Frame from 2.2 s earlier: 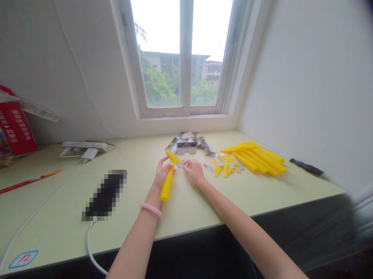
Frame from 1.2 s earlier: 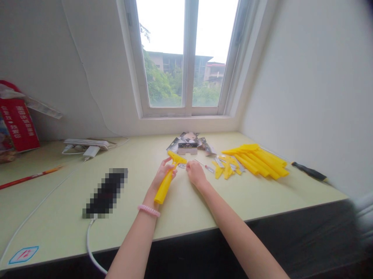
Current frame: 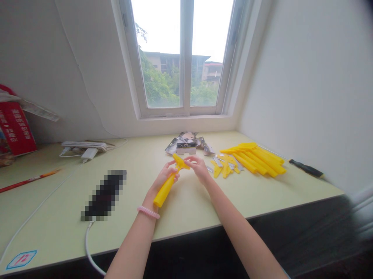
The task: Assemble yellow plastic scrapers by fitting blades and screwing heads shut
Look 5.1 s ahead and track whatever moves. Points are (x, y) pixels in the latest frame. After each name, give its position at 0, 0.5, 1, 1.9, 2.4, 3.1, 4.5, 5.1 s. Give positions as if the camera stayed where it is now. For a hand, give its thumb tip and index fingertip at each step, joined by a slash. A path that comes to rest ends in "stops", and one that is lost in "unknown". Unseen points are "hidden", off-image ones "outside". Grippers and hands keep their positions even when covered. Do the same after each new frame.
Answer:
small thin screwdriver: (209, 168) (209, 168) (209, 168) (209, 168) (209, 168) (209, 168) (199, 158) (195, 161)
right hand: (185, 160)/(185, 160) (183, 162)/(182, 161) (183, 163)/(184, 162) (183, 163)/(183, 163) (184, 161)/(183, 162) (184, 162)/(182, 161) (203, 159)/(200, 158) (202, 160)/(197, 161)

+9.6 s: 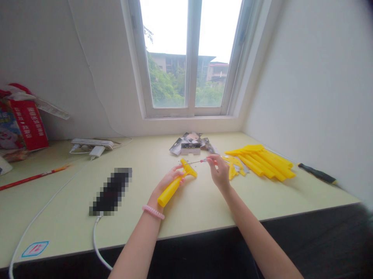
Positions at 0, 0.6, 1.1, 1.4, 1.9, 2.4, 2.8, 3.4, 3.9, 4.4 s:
right hand: (209, 159)/(207, 159) (209, 160)/(207, 154) (209, 160)/(207, 158) (210, 160)/(206, 154) (208, 160)/(206, 152) (206, 160)/(207, 161) (207, 160)/(206, 161) (206, 161)/(208, 163) (203, 159)/(203, 161) (199, 154)/(205, 161)

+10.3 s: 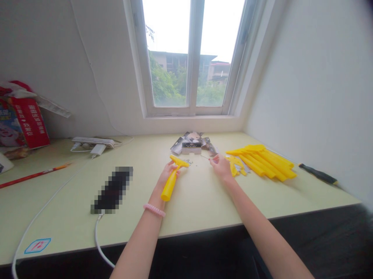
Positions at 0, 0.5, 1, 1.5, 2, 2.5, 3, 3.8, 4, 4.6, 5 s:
small thin screwdriver: (209, 159) (218, 163) (218, 163) (218, 163) (218, 163) (218, 163) (218, 163) (209, 163) (207, 162) (211, 154) (203, 155)
right hand: (211, 160)/(213, 161) (195, 160)/(193, 162) (195, 162)/(194, 164) (198, 162)/(195, 163) (198, 162)/(195, 162) (194, 160)/(193, 159) (190, 162)/(190, 163) (200, 159)/(199, 160) (209, 163)/(210, 161) (219, 150)/(218, 150) (209, 154)/(207, 153)

